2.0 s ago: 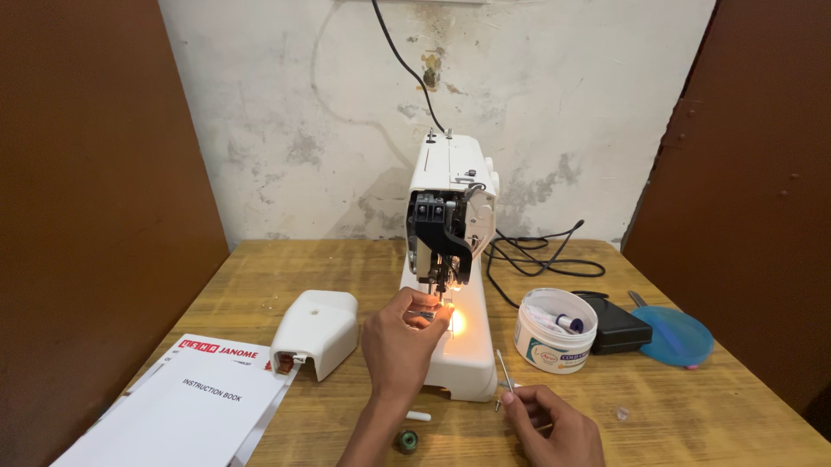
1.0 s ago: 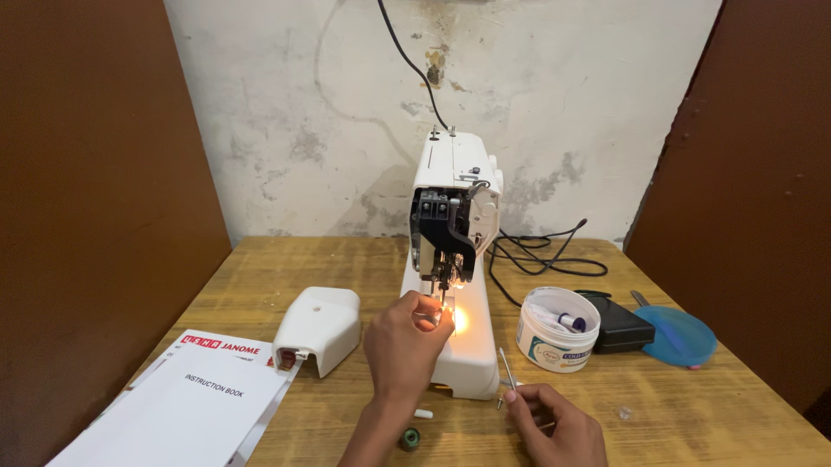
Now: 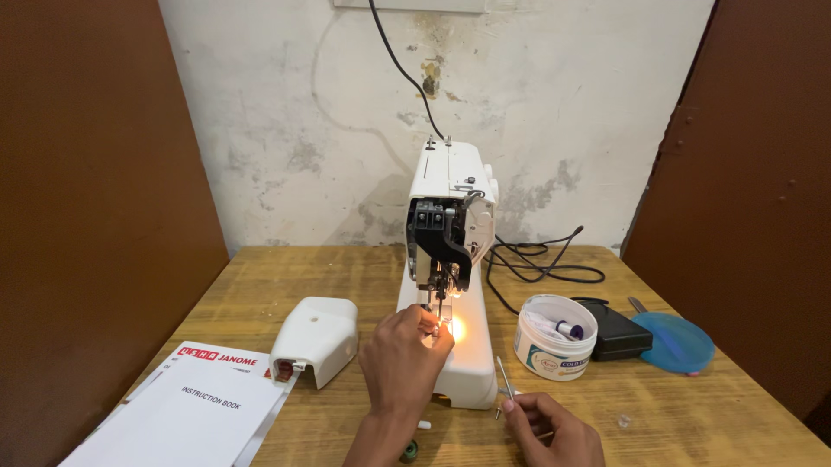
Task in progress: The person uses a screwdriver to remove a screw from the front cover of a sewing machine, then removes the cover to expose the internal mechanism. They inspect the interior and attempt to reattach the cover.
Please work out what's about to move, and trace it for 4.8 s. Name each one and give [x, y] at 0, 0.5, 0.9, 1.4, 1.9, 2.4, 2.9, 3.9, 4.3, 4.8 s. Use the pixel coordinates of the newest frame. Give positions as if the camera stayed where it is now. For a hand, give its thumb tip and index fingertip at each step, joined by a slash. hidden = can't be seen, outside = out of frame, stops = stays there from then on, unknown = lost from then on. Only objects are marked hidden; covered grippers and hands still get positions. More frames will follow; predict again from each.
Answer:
left hand: [437, 329]/[429, 329] [439, 327]/[429, 330] [443, 330]/[426, 321] [428, 338]/[426, 322] [440, 331]/[429, 330] [436, 331]/[430, 336] [436, 323]/[431, 328] [436, 319]/[427, 321] [444, 322]/[419, 312] [445, 313]/[425, 317]

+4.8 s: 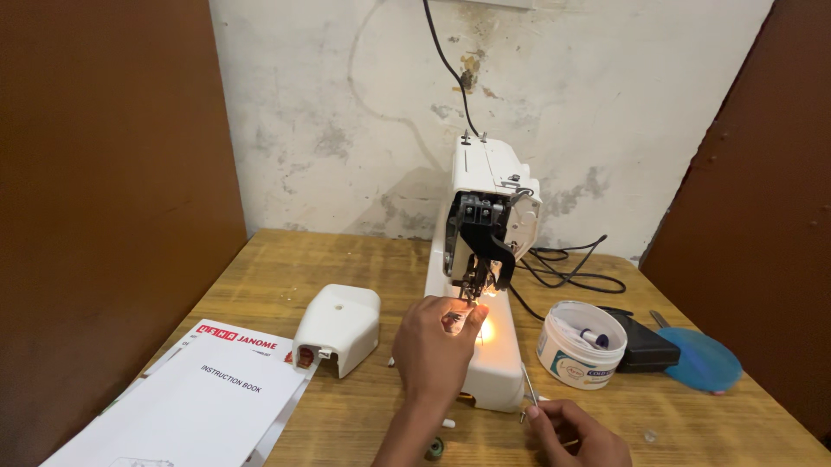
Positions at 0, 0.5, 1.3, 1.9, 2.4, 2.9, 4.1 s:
red-handled screwdriver: [538, 407] [536, 409] [539, 288] [517, 290] [519, 289] [520, 289] [528, 293]
left hand: [485, 312]/[462, 314] [484, 313]/[464, 316] [483, 309]/[468, 298] [477, 323]/[466, 317] [474, 325]/[464, 322] [473, 324]/[464, 323] [459, 328]/[462, 312]
right hand: [531, 409]/[536, 414] [528, 410]/[535, 414] [527, 287]/[538, 268] [510, 295]/[512, 283] [513, 294]/[516, 281] [514, 295]/[516, 282] [526, 297]/[526, 288]

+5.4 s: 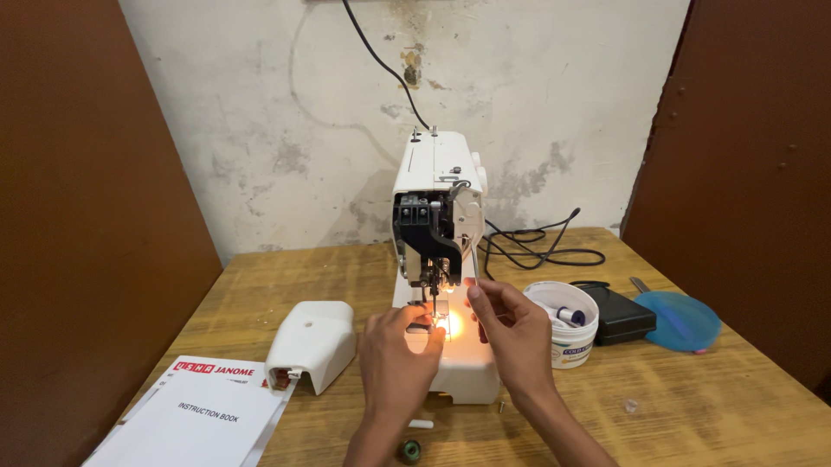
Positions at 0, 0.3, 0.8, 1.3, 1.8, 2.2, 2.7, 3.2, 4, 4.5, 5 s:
left hand: [439, 331]/[427, 315] [439, 332]/[424, 321] [439, 326]/[429, 312] [439, 326]/[433, 306] [440, 321]/[430, 305] [442, 311]/[427, 298] [427, 309]/[418, 300] [421, 305]/[414, 310] [406, 302]/[408, 299] [424, 302]/[416, 305] [429, 307]/[422, 298]

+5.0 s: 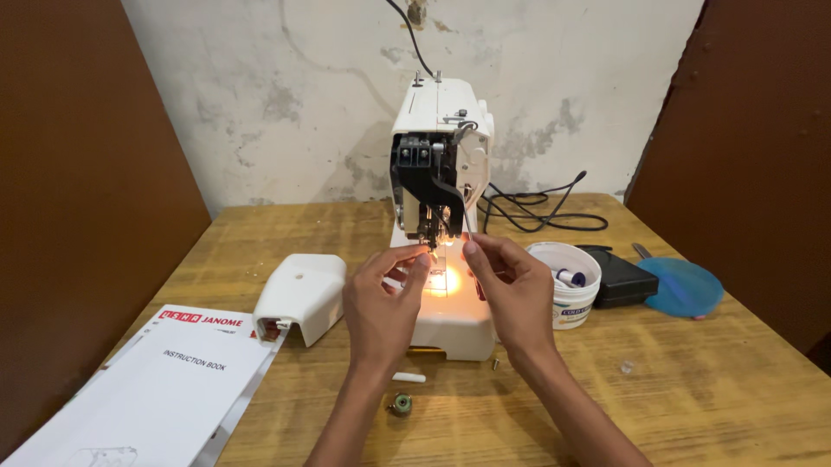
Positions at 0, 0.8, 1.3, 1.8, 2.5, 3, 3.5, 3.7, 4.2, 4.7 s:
red-handled screwdriver: [471, 241] [477, 243] [474, 248] [475, 242] [487, 238] [495, 239] [489, 235] [489, 237] [486, 238] [483, 241]
white sewing machine front cover: [301, 297] [301, 297] [304, 303] [307, 296] [313, 218] [372, 190] [321, 189] [329, 194] [346, 189] [351, 173]
left hand: [428, 259]/[420, 251] [345, 272]/[328, 258] [355, 333]/[269, 291] [334, 315]/[265, 304] [354, 248]/[261, 242] [425, 232]/[309, 210] [396, 224]/[273, 221] [402, 228]/[282, 224] [411, 222]/[294, 217] [414, 205]/[290, 191]
right hand: [468, 248]/[465, 240] [478, 248]/[471, 242] [474, 254]/[469, 247] [476, 248]/[469, 241] [487, 245]/[480, 236] [494, 245]/[485, 235] [488, 243]/[483, 233] [490, 244]/[481, 234] [486, 246]/[480, 236] [483, 248]/[478, 239]

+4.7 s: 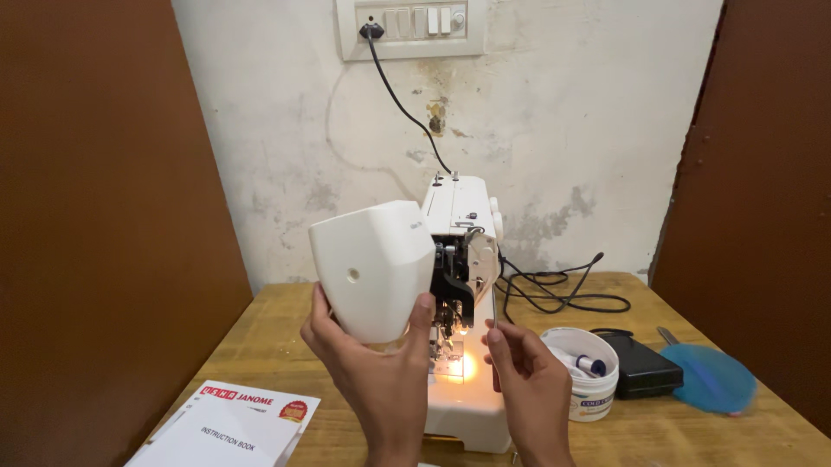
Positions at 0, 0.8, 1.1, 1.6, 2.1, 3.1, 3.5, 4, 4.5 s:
red-handled screwdriver: [495, 328] [496, 327] [499, 322] [504, 324] [507, 329] [518, 310] [521, 318] stops
white sewing machine front cover: [371, 271] [444, 292] [445, 292] [444, 294] [448, 292] [454, 292] [449, 298] stops
left hand: [425, 299]/[321, 286] [484, 321]/[393, 288] [482, 328]/[394, 291] [482, 331]/[391, 296] [482, 331]/[392, 292] [466, 345]/[397, 294] [421, 323]/[399, 297] stops
right hand: [494, 335]/[491, 326] [495, 330]/[491, 319] [499, 327]/[497, 315] [502, 329]/[501, 322] [506, 334]/[504, 325] [469, 313]/[492, 273] [467, 316]/[496, 267] [459, 319]/[491, 268] [458, 323]/[497, 270]

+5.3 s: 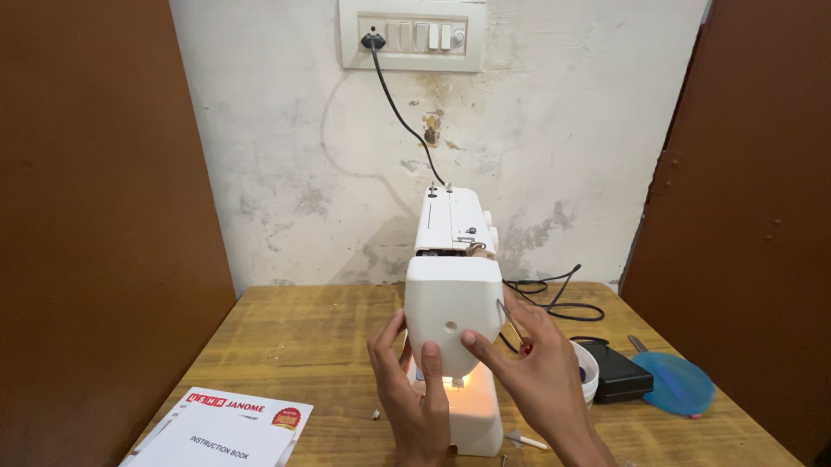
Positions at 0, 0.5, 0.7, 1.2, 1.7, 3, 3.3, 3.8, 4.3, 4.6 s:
right hand: [460, 335]/[497, 280] [458, 331]/[497, 282] [460, 331]/[498, 285] [471, 338]/[504, 294] [467, 340]/[502, 299] [463, 343]/[505, 289] stops

